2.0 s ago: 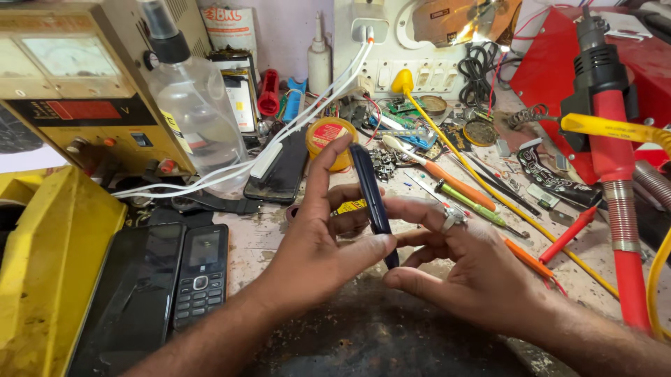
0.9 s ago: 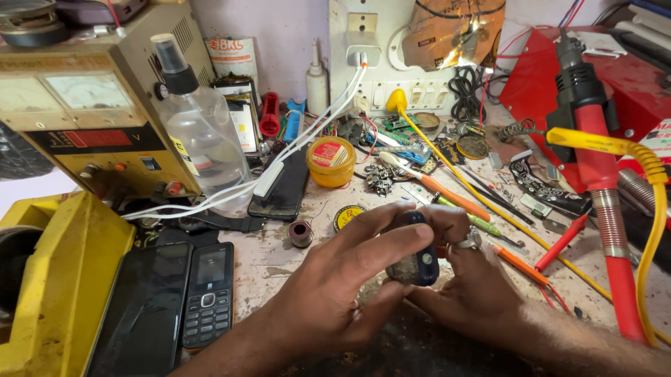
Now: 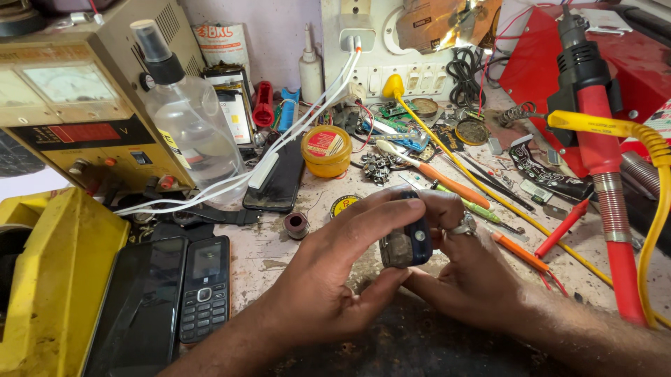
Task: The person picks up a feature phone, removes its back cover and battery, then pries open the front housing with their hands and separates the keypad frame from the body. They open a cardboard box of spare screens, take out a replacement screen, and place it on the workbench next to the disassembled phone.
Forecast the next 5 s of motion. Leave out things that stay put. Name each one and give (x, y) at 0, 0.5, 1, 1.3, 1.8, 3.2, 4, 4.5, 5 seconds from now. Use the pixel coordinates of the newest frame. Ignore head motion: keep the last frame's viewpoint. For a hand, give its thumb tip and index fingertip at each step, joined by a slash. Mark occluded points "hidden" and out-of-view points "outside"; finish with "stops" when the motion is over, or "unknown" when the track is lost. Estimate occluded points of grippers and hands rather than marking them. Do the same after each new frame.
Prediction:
black feature phone: (402, 235) (402, 242) (402, 241) (373, 209) (367, 205) (378, 217) (364, 224) (364, 226) (386, 249)
dark blue phone back cover: (423, 236) (425, 243) (426, 242) (385, 209) (374, 207) (387, 218) (421, 191) (416, 204) (416, 204)
black phone battery: hidden hidden hidden hidden hidden hidden (370, 249) (370, 245) (394, 273)
left hand: (405, 277)/(413, 206) (401, 284)/(409, 221) (404, 282)/(411, 215) (389, 256)/(362, 150) (374, 216)/(334, 145) (406, 256)/(352, 156) (366, 238)/(367, 176) (334, 194)/(374, 189) (360, 229)/(400, 220)
right hand: (399, 277)/(401, 213) (397, 279)/(404, 213) (395, 277)/(401, 215) (391, 288)/(396, 200) (408, 273)/(387, 222) (412, 277)/(392, 213) (456, 214)/(441, 158) (429, 223)/(436, 169) (388, 327)/(404, 244)

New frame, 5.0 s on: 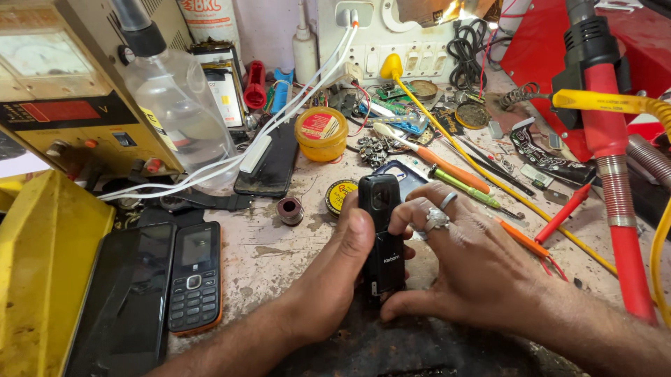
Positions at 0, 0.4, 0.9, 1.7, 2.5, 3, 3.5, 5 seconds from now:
black feature phone: (382, 236) (379, 234) (378, 237) (369, 229) (348, 208) (354, 211) (357, 214) (408, 224)
black phone battery: (390, 260) (386, 258) (389, 263) (414, 236) (429, 184) (438, 178) (456, 180) hidden
left hand: (355, 214)/(397, 206) (342, 205)/(403, 215) (352, 222)/(389, 211) (335, 198)/(385, 198) (318, 176)/(357, 161) (332, 186)/(362, 163) (330, 187)/(367, 166) (412, 281)/(421, 181)
right hand: (383, 314)/(400, 230) (377, 310)/(395, 232) (376, 313)/(391, 231) (412, 257)/(409, 218) (451, 178)/(418, 153) (464, 165)/(432, 155) (475, 168)/(446, 169) (409, 253)/(393, 276)

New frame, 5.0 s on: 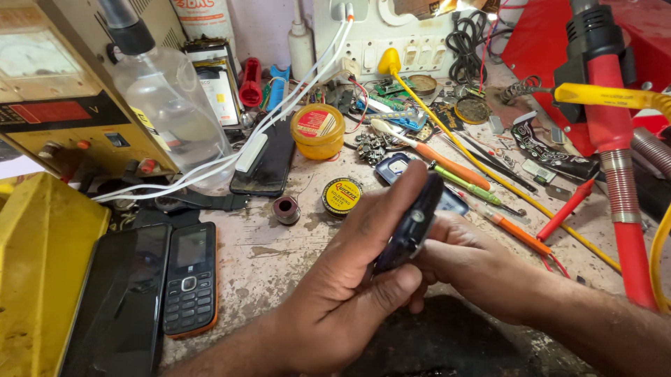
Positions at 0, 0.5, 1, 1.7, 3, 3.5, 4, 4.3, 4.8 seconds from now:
black feature phone: (409, 222) (353, 183) (355, 180) (359, 182) (414, 200) (380, 196) (386, 193) (379, 180) (385, 180)
left hand: (412, 282)/(421, 179) (324, 174)/(348, 146) (312, 163)/(350, 139) (332, 170)/(357, 139) (399, 233)/(417, 169) (369, 198)/(361, 133) (332, 166)/(362, 139) (310, 152)/(331, 128) (358, 184)/(342, 114)
right hand: (411, 252)/(394, 274) (408, 230)/(384, 238) (411, 232)/(384, 240) (410, 234)/(383, 237) (415, 231)/(404, 239) (401, 233)/(391, 238) (411, 230)/(400, 230) (407, 244)/(421, 169) (435, 223)/(388, 202)

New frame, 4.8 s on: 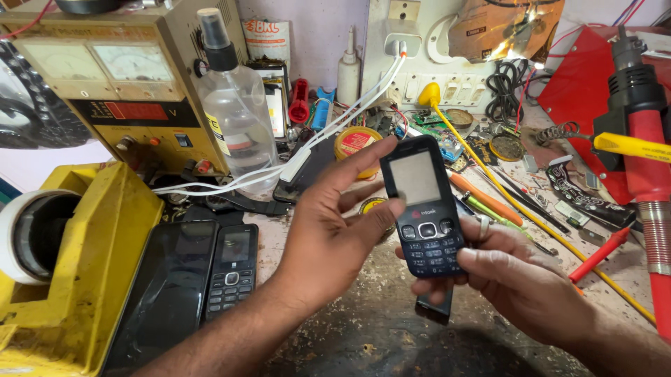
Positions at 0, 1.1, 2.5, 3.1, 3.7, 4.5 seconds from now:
left hand: (399, 209)/(390, 143) (402, 216)/(408, 145) (397, 214)/(397, 148) (404, 230)/(400, 145) (401, 219)/(405, 149) (411, 239)/(404, 149)
right hand: (469, 254)/(421, 229) (450, 259)/(420, 244) (444, 258)/(412, 248) (450, 260)/(419, 242) (446, 264)/(412, 237) (441, 264)/(409, 229)

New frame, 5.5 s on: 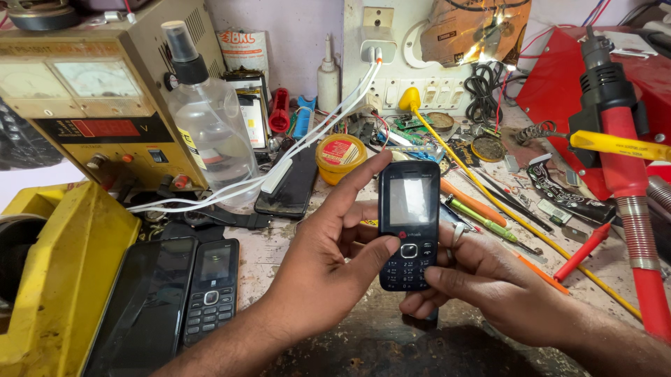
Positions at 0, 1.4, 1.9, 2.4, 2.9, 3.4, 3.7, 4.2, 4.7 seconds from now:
black feature phone: (409, 225) (417, 233) (421, 235) (419, 237) (419, 235) (412, 256) (406, 270) (406, 265) (399, 281)
left hand: (392, 248)/(383, 156) (401, 256)/(383, 165) (404, 259)/(387, 168) (404, 261)/(387, 169) (404, 260)/(387, 167) (404, 254)/(381, 197) (400, 237)/(374, 221) (371, 211)/(401, 207) (403, 239)/(377, 247)
right hand: (428, 271)/(397, 252) (433, 273)/(412, 253) (428, 273)/(404, 254) (428, 290)/(405, 251) (422, 304)/(402, 245) (425, 311)/(411, 277) (423, 320)/(403, 286) (423, 313)/(404, 279) (420, 334)/(446, 325)

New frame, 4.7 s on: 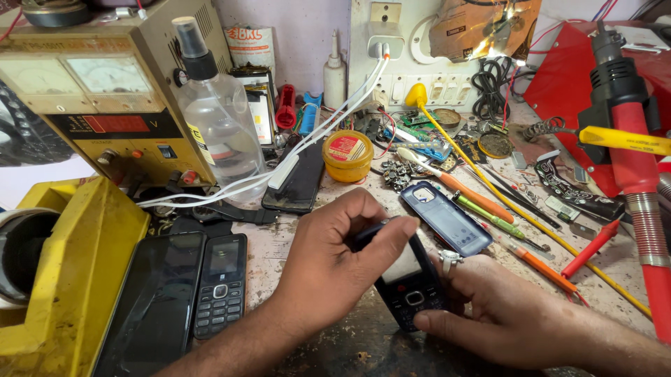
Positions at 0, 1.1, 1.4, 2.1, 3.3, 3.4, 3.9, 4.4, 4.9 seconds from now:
black feature phone: (404, 275) (427, 230) (428, 243) (424, 243) (423, 241) (423, 241) (422, 242) (416, 259) (405, 233)
left hand: (408, 232)/(383, 241) (401, 236)/(396, 162) (407, 245)/(418, 187) (403, 245)/(414, 190) (401, 242)/(415, 184) (401, 242)/(415, 184) (401, 245)/(394, 178) (395, 234)/(393, 207) (375, 205)/(378, 205)
right hand: (425, 328)/(451, 319) (440, 264)/(421, 258) (462, 238)/(464, 169) (457, 250)/(453, 193) (459, 249)/(455, 192) (459, 248)/(455, 193) (459, 249)/(454, 195) (451, 263)/(442, 209) (438, 283)/(422, 207)

